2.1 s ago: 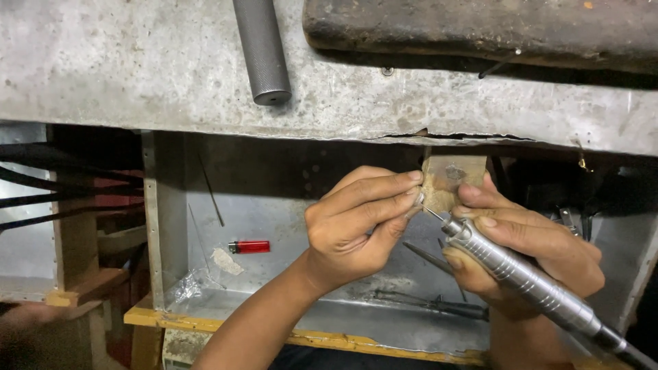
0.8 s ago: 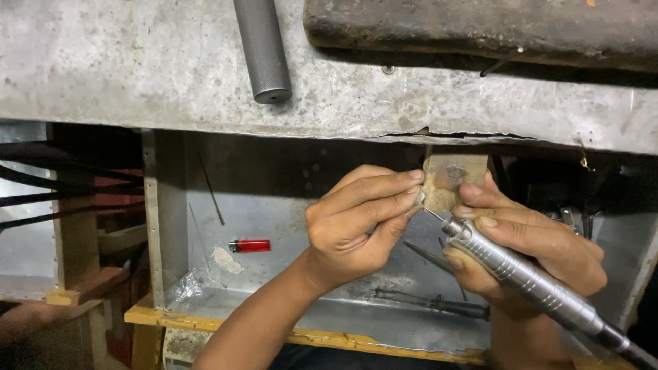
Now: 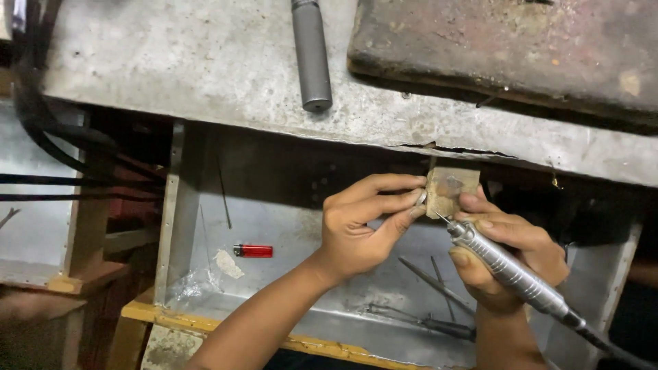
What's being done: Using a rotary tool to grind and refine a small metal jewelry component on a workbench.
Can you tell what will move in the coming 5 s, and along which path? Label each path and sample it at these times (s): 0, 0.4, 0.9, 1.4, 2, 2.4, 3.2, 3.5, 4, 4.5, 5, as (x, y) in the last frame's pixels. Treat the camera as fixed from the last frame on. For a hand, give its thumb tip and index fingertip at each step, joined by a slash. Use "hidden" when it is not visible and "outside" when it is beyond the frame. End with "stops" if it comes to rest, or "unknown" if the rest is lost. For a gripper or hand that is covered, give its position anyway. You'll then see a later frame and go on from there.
small silver ring: (421, 198) (416, 198) (412, 201) (387, 181) (389, 184) (388, 188) (410, 193) stops
left hand: (423, 210)/(422, 197) (423, 212)/(419, 202) (422, 208)/(419, 193) (393, 193)/(387, 184) (390, 192)/(386, 185) (389, 192)/(389, 185) (414, 204)/(409, 193) (412, 201)/(410, 192) stops

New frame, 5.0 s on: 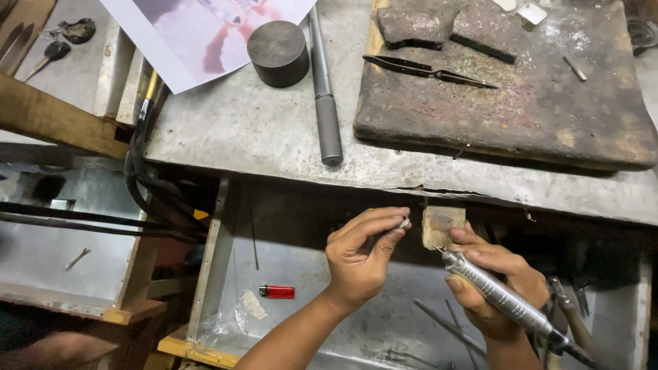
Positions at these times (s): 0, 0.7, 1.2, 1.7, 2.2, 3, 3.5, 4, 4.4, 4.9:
small silver ring: (405, 222) (408, 222) (420, 227) stops
left hand: (405, 230)/(403, 222) (408, 231)/(408, 221) (421, 239)/(418, 228) (422, 239)/(420, 230) (421, 241)/(422, 232) (421, 240)/(417, 230) (422, 238)/(417, 230) (419, 238)/(413, 228) (421, 243)/(420, 233) (423, 243)/(416, 231)

